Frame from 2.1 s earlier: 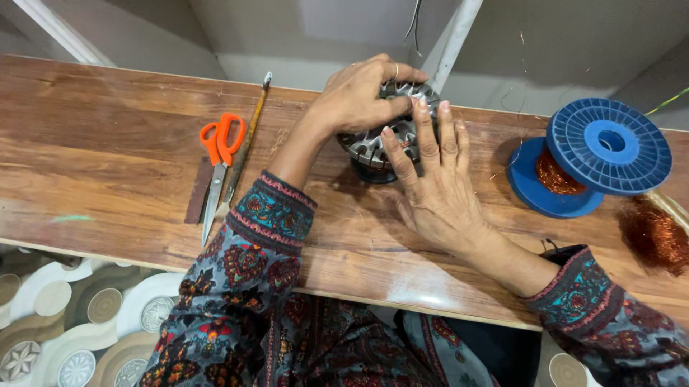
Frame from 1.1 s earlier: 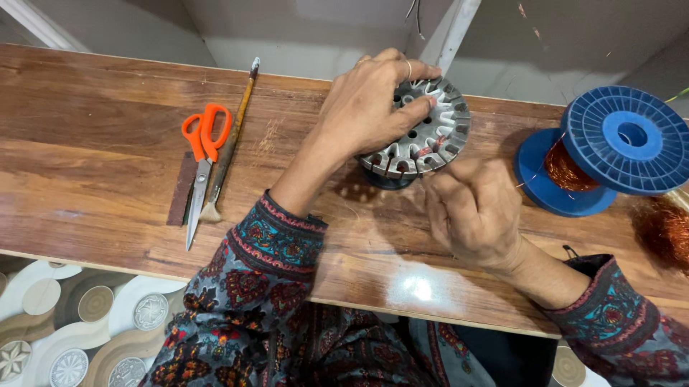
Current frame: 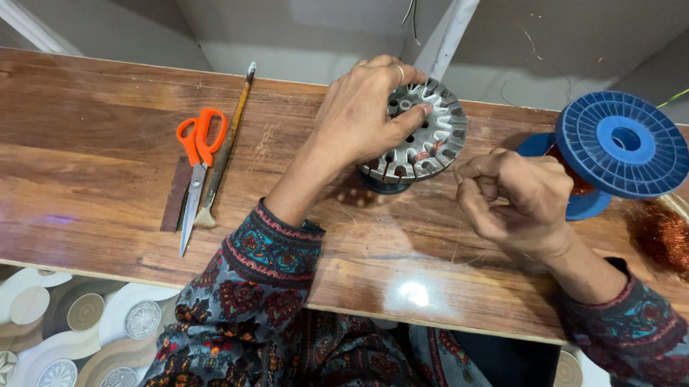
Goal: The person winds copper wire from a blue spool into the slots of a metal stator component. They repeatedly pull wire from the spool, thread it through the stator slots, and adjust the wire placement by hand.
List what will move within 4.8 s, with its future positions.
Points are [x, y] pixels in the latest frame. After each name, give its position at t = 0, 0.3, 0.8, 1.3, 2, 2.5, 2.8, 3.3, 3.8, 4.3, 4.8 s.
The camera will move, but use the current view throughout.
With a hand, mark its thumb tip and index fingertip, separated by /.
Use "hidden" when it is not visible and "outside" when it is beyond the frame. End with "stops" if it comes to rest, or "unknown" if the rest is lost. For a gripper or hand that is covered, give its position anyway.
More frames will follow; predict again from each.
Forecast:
thin copper wire strand: [452, 171] [448, 167] [476, 127] [438, 138] [426, 175] [455, 157] [452, 164] [473, 149] [431, 143] [420, 176] [416, 211]
left hand: [425, 110]/[418, 79] [428, 112]/[422, 82] [435, 112]/[428, 83] stops
right hand: [468, 173]/[471, 181] [462, 165]/[466, 169] [497, 120]/[513, 122] [431, 158]/[438, 138] [445, 201]/[431, 199] [476, 161]/[470, 170] [471, 167]/[463, 180] [540, 140]/[521, 142] [452, 155]/[438, 140] [421, 181]/[426, 177] [428, 219]/[447, 223]

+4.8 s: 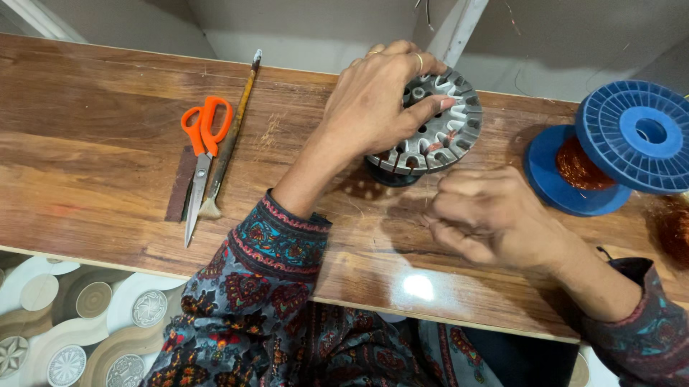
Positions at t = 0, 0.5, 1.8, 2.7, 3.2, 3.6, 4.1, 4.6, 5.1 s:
thin copper wire strand: [425, 204] [489, 167] [438, 188] [455, 136] [463, 157] [442, 204] [534, 110] [453, 136] [439, 164]
right hand: [438, 213]/[457, 217] [514, 156]/[518, 169] [467, 191]/[461, 200] [474, 136]/[481, 127] [477, 159]/[483, 153] [456, 219]/[454, 223] [584, 114]/[585, 109] [478, 143]/[467, 132] [447, 172]/[456, 176]

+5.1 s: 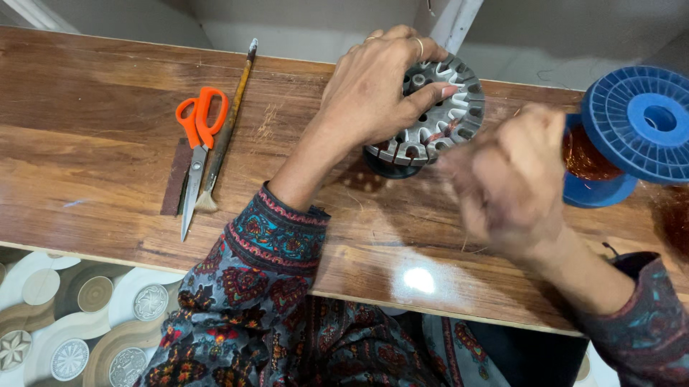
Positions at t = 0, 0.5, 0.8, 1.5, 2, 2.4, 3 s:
thin copper wire strand: [439, 155] [441, 194] [470, 176] [496, 147] [491, 140] [532, 96] [513, 107]
right hand: [447, 163]/[457, 168] [449, 218]/[465, 209] [482, 186]/[499, 176] [528, 149]/[508, 161] [518, 133]/[504, 149] [588, 93]/[566, 98] [546, 131]/[537, 93]

